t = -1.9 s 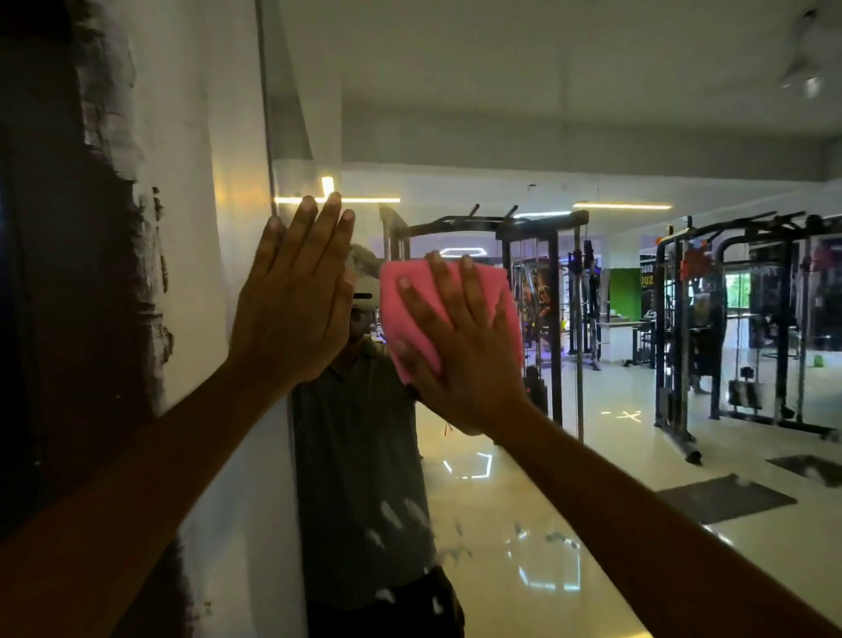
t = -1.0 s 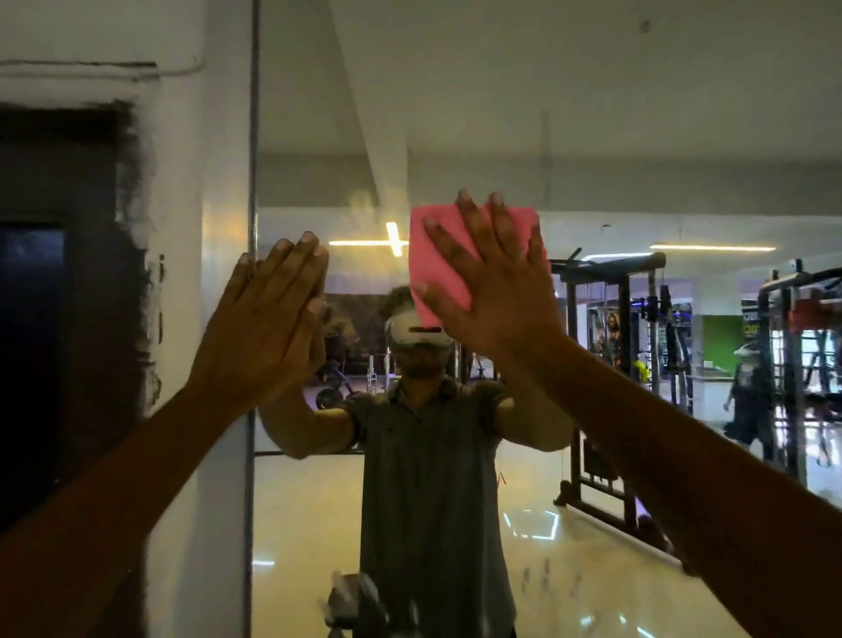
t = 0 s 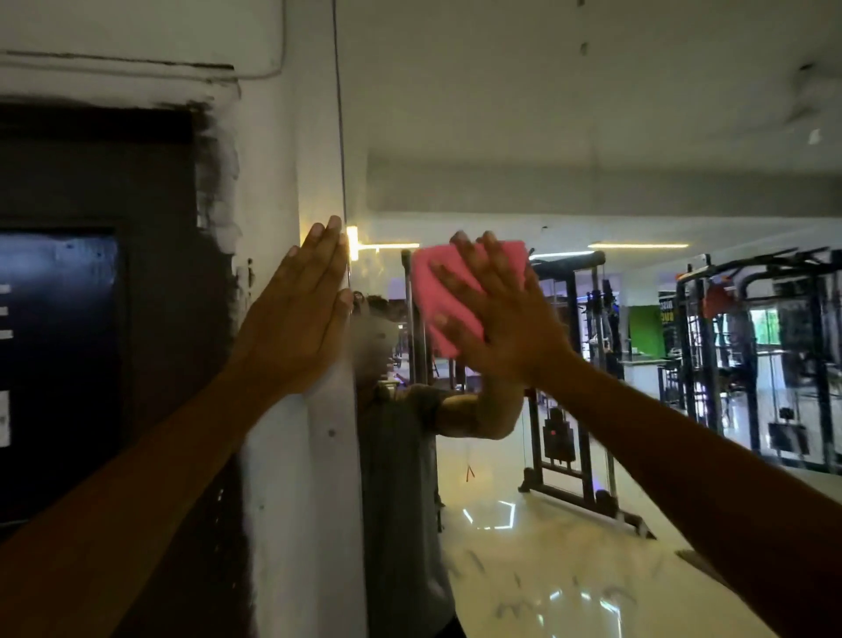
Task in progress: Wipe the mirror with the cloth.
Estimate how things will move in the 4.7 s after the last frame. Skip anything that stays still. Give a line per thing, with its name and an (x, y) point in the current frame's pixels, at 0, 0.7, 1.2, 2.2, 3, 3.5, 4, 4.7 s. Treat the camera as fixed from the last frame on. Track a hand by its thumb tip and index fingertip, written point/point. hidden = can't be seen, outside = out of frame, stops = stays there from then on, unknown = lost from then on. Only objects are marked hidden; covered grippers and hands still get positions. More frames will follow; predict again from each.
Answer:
pink cloth: (468, 295) (476, 360) (552, 298) (443, 353) (461, 492) outside outside (430, 622)
left hand: (352, 288)/(346, 245) (358, 300)/(348, 244) (386, 329)/(376, 276) (347, 337)/(337, 282) (360, 467)/(347, 413) outside/(458, 621) (440, 633)/(425, 617) (406, 594)/(390, 598)
right hand: (436, 323)/(437, 260) (440, 385)/(448, 317) (511, 306)/(536, 256) (403, 378)/(405, 314) (438, 498)/(427, 444) (499, 605)/(467, 617) outside (529, 611)/(543, 596)

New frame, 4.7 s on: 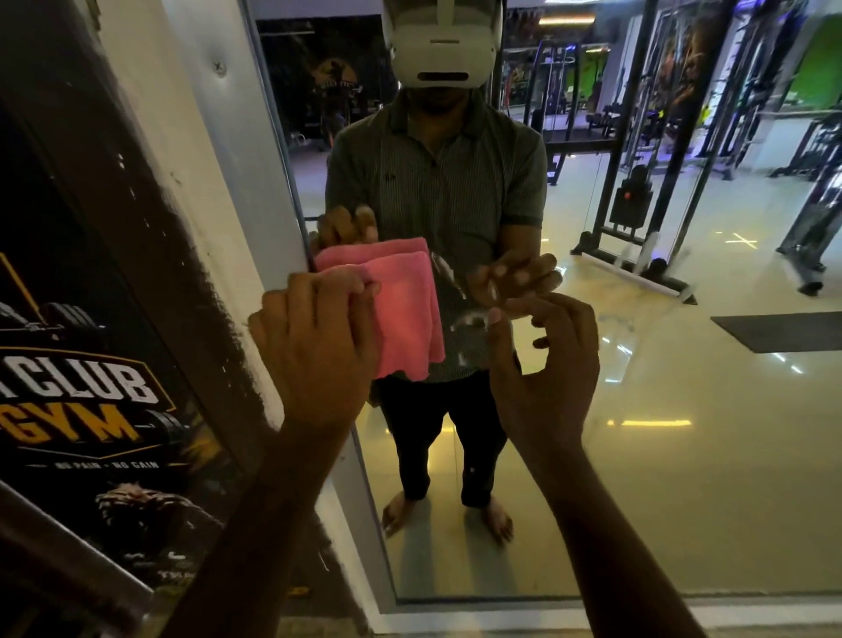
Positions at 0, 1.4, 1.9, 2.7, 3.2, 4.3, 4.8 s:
pink cloth: (379, 316) (378, 295) (430, 333) (405, 301) (449, 333) (456, 344) (411, 365)
left hand: (353, 288)/(334, 289) (430, 299)/(387, 252) (470, 346)/(459, 295) (442, 304)/(421, 257) (483, 352)/(485, 304) (496, 367)/(494, 319) (445, 381)/(438, 337)
right hand: (499, 323)/(521, 312) (543, 303)/(599, 249) (555, 306)/(606, 251) (559, 307)/(606, 253) stops

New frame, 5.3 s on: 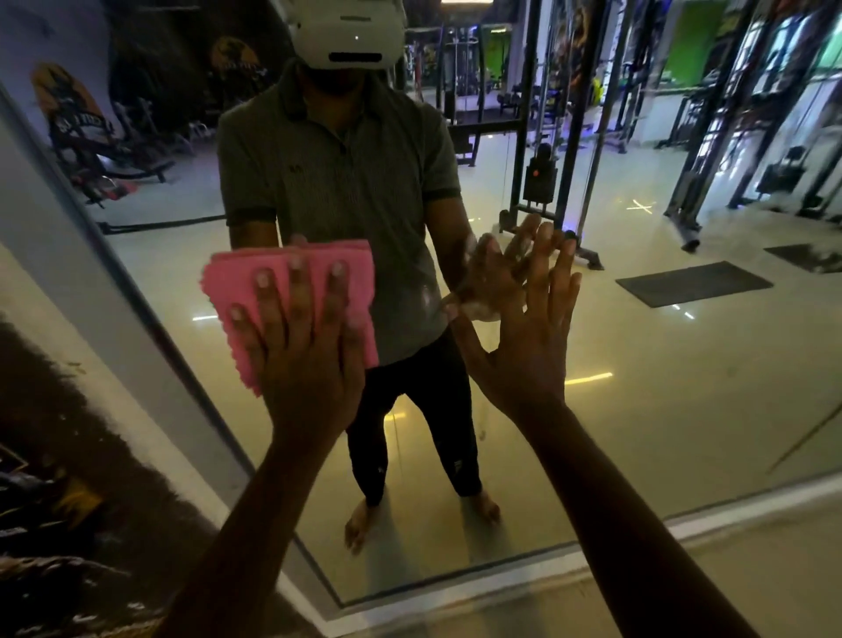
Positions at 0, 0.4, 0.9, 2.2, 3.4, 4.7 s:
pink cloth: (292, 313) (321, 287) (418, 274) (443, 268) (486, 284) (638, 240)
left hand: (354, 319)/(322, 266) (370, 284)/(317, 241) (454, 257)/(417, 208) (477, 280)/(471, 222) (517, 303)/(518, 246) (664, 237)/(669, 180)
right hand: (455, 303)/(508, 243) (532, 291)/(596, 221) (582, 276)/(629, 203) (594, 270)/(641, 205) (661, 247)/(727, 190) (719, 245)/(761, 183)

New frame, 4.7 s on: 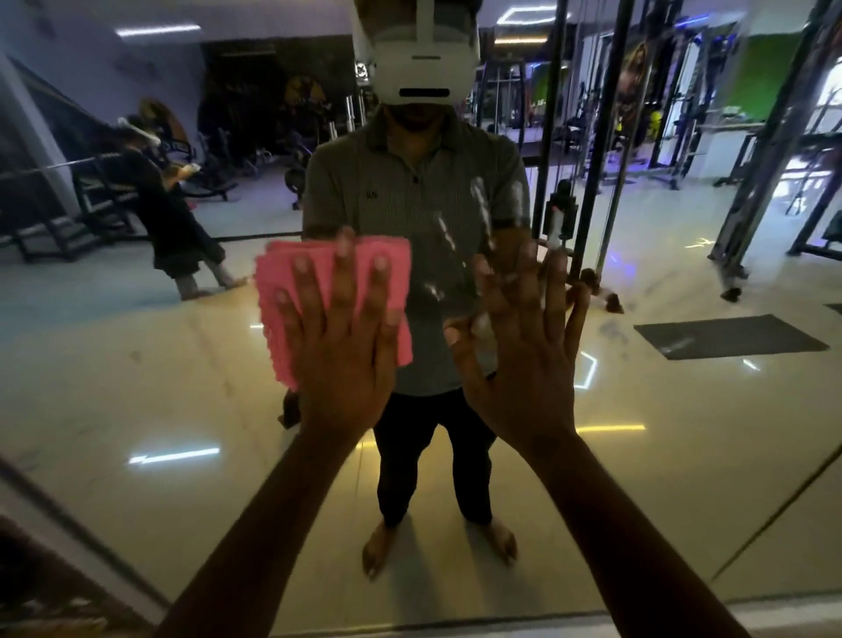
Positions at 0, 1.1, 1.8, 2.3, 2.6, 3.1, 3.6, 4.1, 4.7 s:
pink cloth: (334, 313) (349, 309) (399, 271) (491, 304) (484, 273) (475, 298) (468, 272) (474, 338) (441, 278)
left hand: (388, 309)/(361, 252) (402, 312)/(380, 254) (440, 263)/(411, 202) (528, 323)/(537, 260) (524, 280)/(521, 215) (506, 323)/(523, 265) (518, 275)/(510, 216) (504, 365)/(524, 317) (488, 282)/(481, 222)
right hand: (459, 322)/(501, 258) (472, 331)/(514, 268) (574, 300)/(625, 236) (584, 307)/(632, 240) (584, 307)/(628, 242) stops

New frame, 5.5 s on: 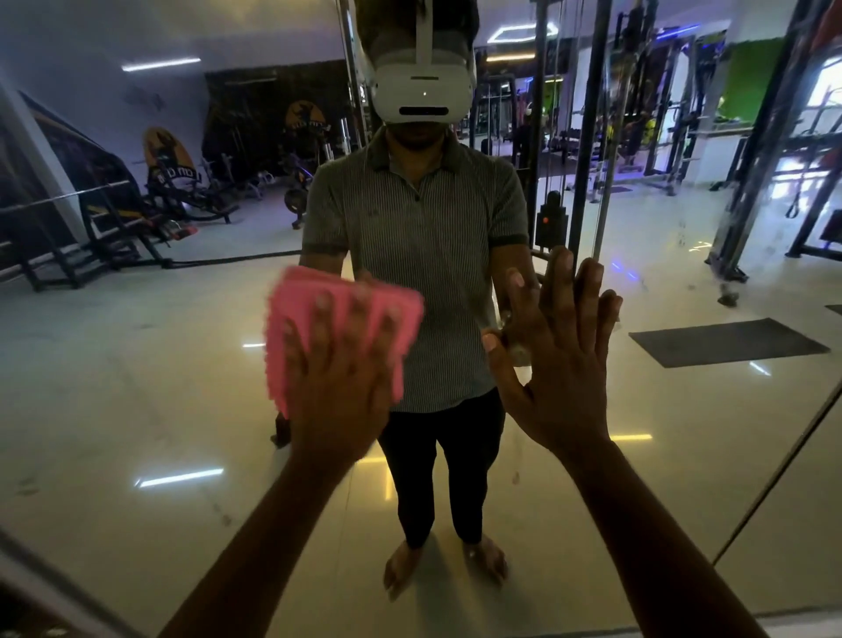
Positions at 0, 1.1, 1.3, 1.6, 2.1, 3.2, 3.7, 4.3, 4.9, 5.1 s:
pink cloth: (339, 342) (347, 257) (375, 274) (341, 318) (452, 362) (553, 364) (555, 336) (509, 358) (499, 354) (526, 365)
left hand: (384, 353)/(379, 303) (398, 277)/(400, 216) (435, 304)/(434, 241) (401, 319)/(378, 266) (507, 378)/(500, 323) (585, 383)/(601, 332) (585, 351)/(591, 300) (539, 372)/(534, 326) (529, 370)/(538, 322) (559, 386)/(576, 338)
right hand: (494, 331)/(532, 269) (463, 322)/(510, 256) (483, 329)/(541, 270) (506, 354)/(562, 300) (572, 362)/(608, 311) (649, 325)/(680, 274) (663, 327)/(687, 275) (655, 330)/(684, 275) (630, 333)/(684, 279) (631, 334)/(702, 279)

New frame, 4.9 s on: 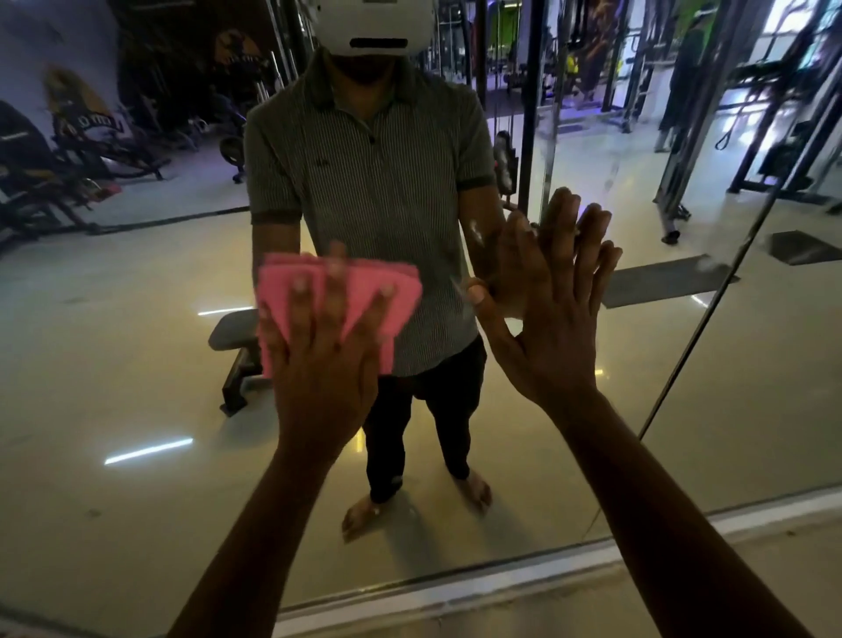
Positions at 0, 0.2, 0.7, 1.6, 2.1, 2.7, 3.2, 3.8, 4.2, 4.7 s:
pink cloth: (335, 320) (369, 329) (383, 334) (395, 224) (499, 207) (517, 223) (536, 202) (482, 308) (503, 315) (530, 286)
left hand: (379, 333)/(370, 281) (414, 348)/(414, 296) (420, 357)/(424, 303) (443, 233)/(409, 170) (558, 209)/(540, 138) (557, 234)/(536, 171) (578, 210)/(588, 135) (514, 323)/(520, 271) (528, 338)/(547, 287) (566, 304)/(557, 248)
right hand: (482, 285)/(534, 222) (482, 287)/(549, 222) (516, 288)/(587, 222) (581, 265)/(650, 194) (659, 221)/(708, 150) (676, 235)/(721, 160) (668, 232)/(717, 161) (666, 234)/(719, 168) (659, 243)/(707, 178) (722, 243)/(790, 177)

